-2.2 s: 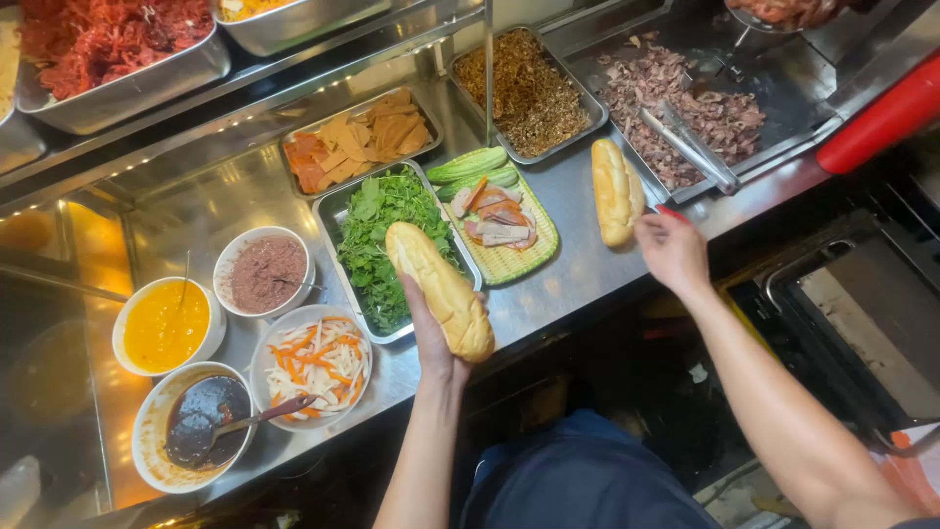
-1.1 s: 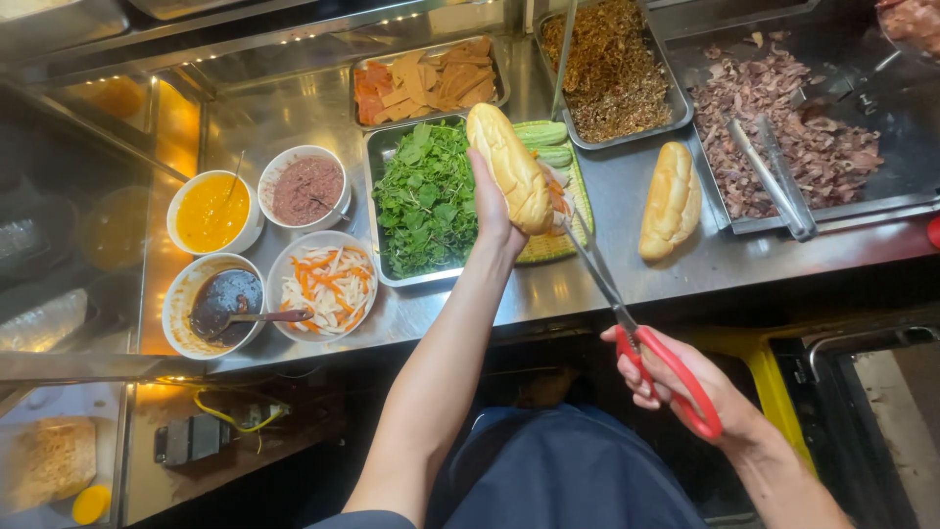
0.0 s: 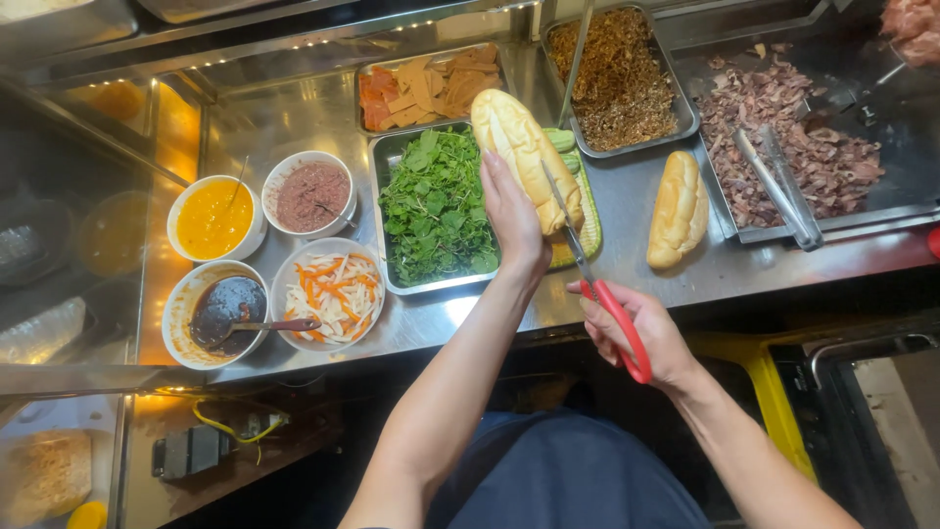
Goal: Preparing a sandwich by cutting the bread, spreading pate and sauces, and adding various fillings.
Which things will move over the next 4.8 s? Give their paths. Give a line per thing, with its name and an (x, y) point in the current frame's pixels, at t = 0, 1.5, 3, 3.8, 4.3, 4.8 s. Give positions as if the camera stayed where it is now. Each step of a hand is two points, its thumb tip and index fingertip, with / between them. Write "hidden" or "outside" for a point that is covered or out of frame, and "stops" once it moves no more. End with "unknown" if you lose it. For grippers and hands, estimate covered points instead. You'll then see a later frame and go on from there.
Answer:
golden baguette roll: (526, 162) (546, 205) (581, 260) (600, 245) (532, 240) (377, 272)
red-handled scissors: (590, 282) (606, 239) (640, 262) stops
left hand: (486, 152)/(491, 140) (524, 197)/(528, 163) (590, 293)/(552, 217) (555, 262)/(546, 192) (517, 273)/(529, 211) (378, 324)/(329, 235)
right hand: (582, 304)/(579, 310) (618, 235)/(598, 278) (594, 276)/(619, 208) (610, 243)/(639, 170) (542, 265)/(525, 211) (407, 301)/(372, 213)

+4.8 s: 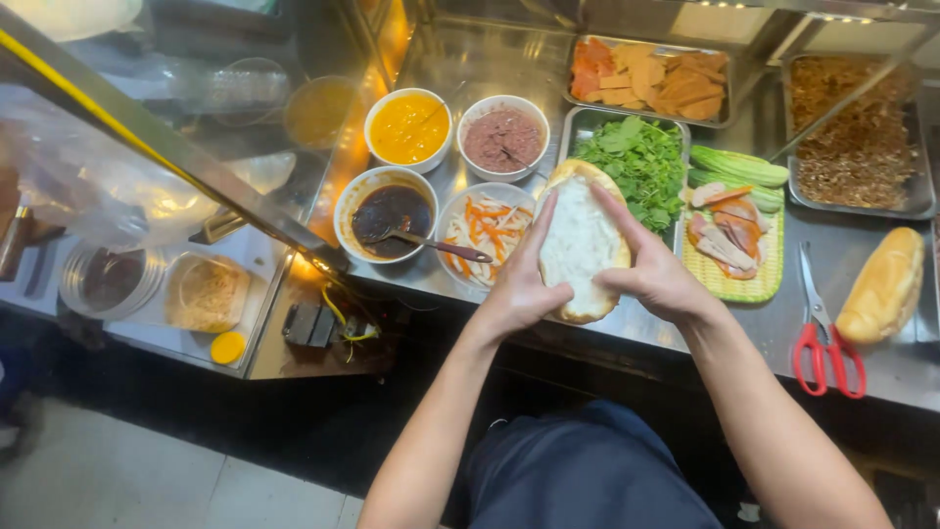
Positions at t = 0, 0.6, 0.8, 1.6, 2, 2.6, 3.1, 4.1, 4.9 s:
golden baguette roll: (582, 241) (518, 204) (496, 203) (373, 200) (354, 209) (355, 206) (357, 204) (370, 168) (348, 160)
long metal butter spoon: (427, 116) (427, 116) (427, 116) (427, 116) (432, 113) (415, 112) (421, 138) (413, 149) (419, 222)
left hand: (565, 290)/(554, 189) (509, 258)/(462, 161) (483, 243)/(445, 178) (412, 245)/(347, 202) (393, 246)/(334, 209) (388, 243)/(334, 209) (393, 240)/(336, 206) (405, 214)/(342, 162) (386, 221)/(311, 153)
right hand: (598, 280)/(597, 183) (548, 240)/(521, 142) (524, 232)/(497, 150) (441, 98)/(443, 90) (437, 92)/(441, 78) (414, 117)/(413, 113) (435, 134)/(431, 132) (448, 172)/(436, 166) (464, 243)/(446, 240)

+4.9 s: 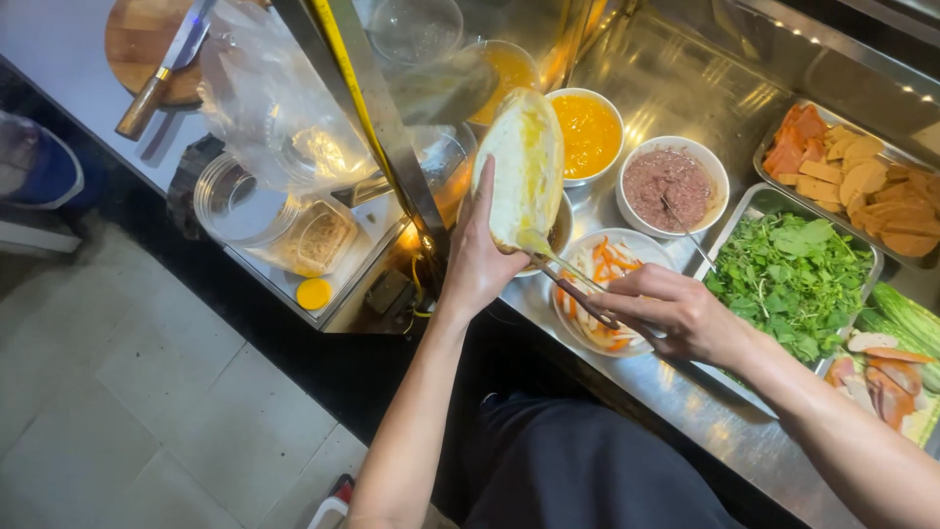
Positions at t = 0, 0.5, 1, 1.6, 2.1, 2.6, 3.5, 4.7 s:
golden baguette roll: (521, 170) (535, 177) (529, 189) (558, 187) (568, 194) (570, 199) (590, 197) (617, 175)
long metal butter spoon: (570, 269) (625, 203) (625, 131) hidden hidden hidden hidden hidden
long metal pate spoon: (687, 232) (687, 232) (692, 217) (695, 205) (683, 212) (684, 219) (725, 207) (677, 198)
left hand: (531, 249)/(487, 149) (529, 263)/(506, 171) (539, 267)/(499, 170) (573, 258)/(528, 170) (582, 261)/(537, 175) (585, 267)/(542, 180) (598, 263)/(564, 172) (608, 262)/(582, 151)
right hand: (610, 312)/(592, 302) (663, 194)/(647, 193) (639, 142)/(631, 133) (679, 217)/(689, 206) (692, 228)/(686, 224) (702, 233)/(689, 232) (758, 216)/(741, 206) (691, 255)/(689, 234)

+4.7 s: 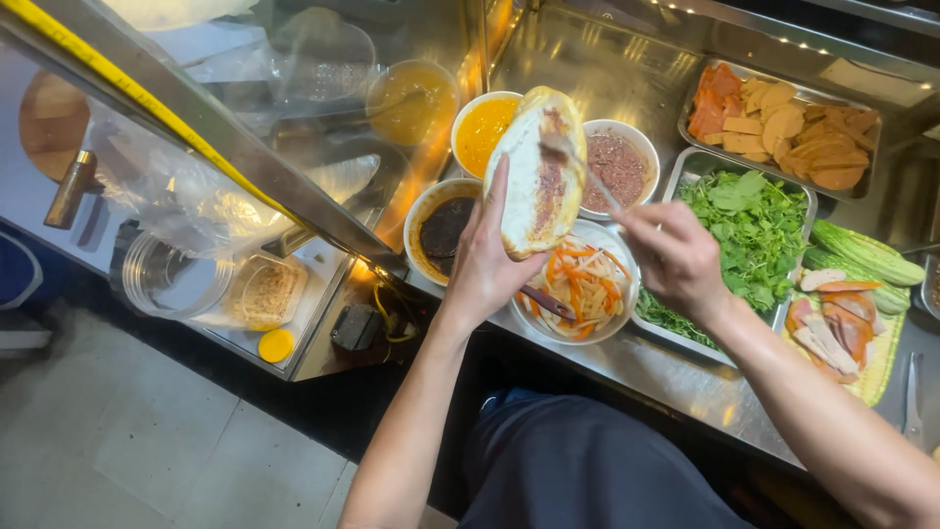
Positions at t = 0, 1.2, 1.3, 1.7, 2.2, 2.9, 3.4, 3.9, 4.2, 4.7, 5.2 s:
golden baguette roll: (538, 172) (606, 182) (643, 200) (907, 354) outside outside outside outside outside outside outside
long metal pate spoon: (596, 184) hidden hidden hidden hidden (621, 203) stops
left hand: (549, 256)/(498, 156) (598, 284)/(568, 167) (625, 298)/(605, 181) (859, 434)/(871, 307) outside outside outside/(938, 379) (938, 481)/(923, 373) outside/(927, 375) outside/(928, 379) outside
right hand: (625, 234)/(618, 215) (660, 229)/(668, 209) (727, 244)/(734, 226) outside outside outside outside outside outside outside outside

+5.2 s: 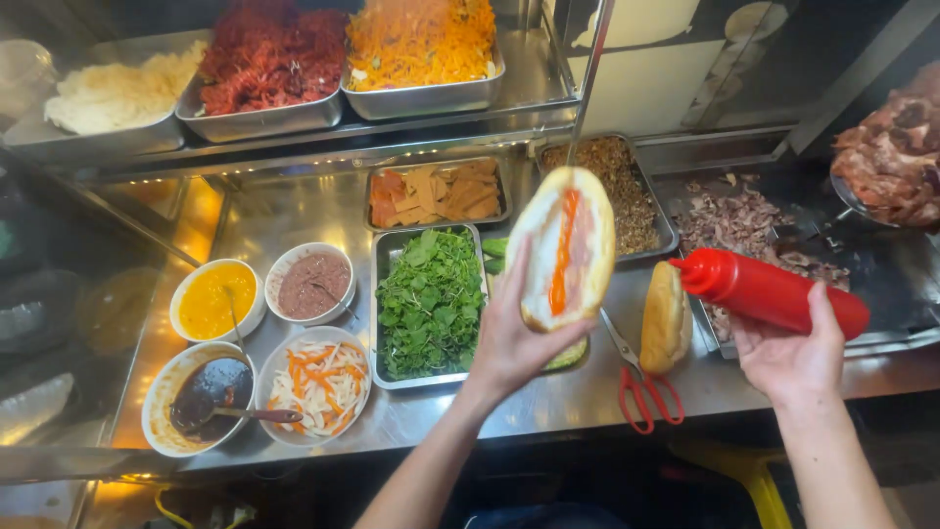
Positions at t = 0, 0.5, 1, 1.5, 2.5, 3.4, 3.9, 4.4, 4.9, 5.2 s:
golden baguette roll: (562, 247) (537, 74) (549, 94) (549, 94) (549, 94) hidden hidden hidden hidden hidden
golden baguette roll: (665, 317) (665, 317) (665, 317) (646, 296) (615, 291) (359, 327) (151, 428) (151, 419) (153, 407) (153, 406)
long metal butter spoon: hidden hidden hidden hidden hidden (186, 331) (194, 322) (208, 290) (192, 322) (205, 312)
red squeeze bottle: (771, 292) (931, 324) outside outside outside hidden hidden hidden hidden hidden
left hand: (591, 328)/(524, 235) (565, 83)/(539, 60) (650, 276)/(625, 242) (674, 306)/(627, 279) (612, 312)/(610, 277) (364, 385)/(323, 343) (196, 463)/(102, 446) (198, 444)/(103, 429) (201, 428)/(104, 420) (202, 422)/(108, 414)
right hand: (819, 281)/(780, 285) outside/(888, 323) outside/(931, 336) (914, 364)/(905, 367) (639, 300)/(622, 272) (383, 330)/(375, 273) (233, 328)/(247, 304) (237, 276)/(239, 272) (237, 300)/(230, 305) (249, 288)/(239, 294)

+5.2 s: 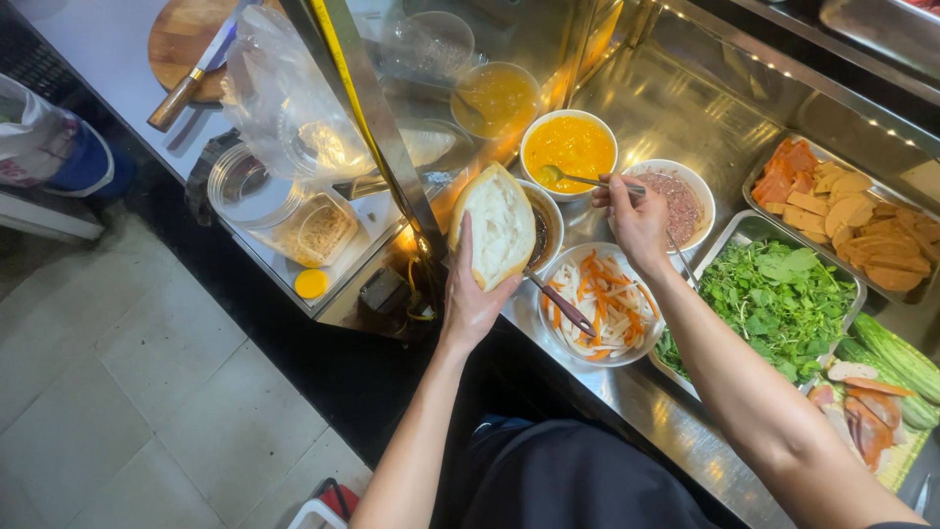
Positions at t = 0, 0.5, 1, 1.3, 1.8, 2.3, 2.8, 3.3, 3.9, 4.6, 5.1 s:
golden baguette roll: (492, 226) (491, 229) (524, 214) (512, 198) (526, 201) (518, 192) (534, 209) (560, 218) (564, 217) (570, 220) (606, 221)
long metal butter spoon: (585, 181) (577, 182) (575, 194) (565, 279) (572, 201) (618, 176) (583, 162) stops
long metal pate spoon: (680, 256) (680, 256) (680, 256) (680, 256) (680, 256) (676, 249) (673, 243) (661, 226) (665, 229) (670, 249) (687, 220)
left hand: (521, 277)/(465, 208) (519, 278)/(464, 209) (542, 272)/(499, 190) (527, 265)/(483, 177) (534, 269)/(500, 185) (527, 262)/(490, 179) (549, 272)/(504, 192) (574, 283)/(531, 199) (579, 281)/(535, 196) (582, 279)/(545, 194) (605, 280)/(583, 191)
right hand: (615, 179)/(600, 175) (606, 178)/(590, 177) (608, 209)/(599, 202) (608, 311)/(587, 299) (596, 244)/(585, 233) (638, 201)/(629, 185) (662, 280)/(688, 237) (668, 234)/(663, 229) (691, 238)/(676, 231) (676, 243)/(660, 236) (710, 233)/(698, 224)

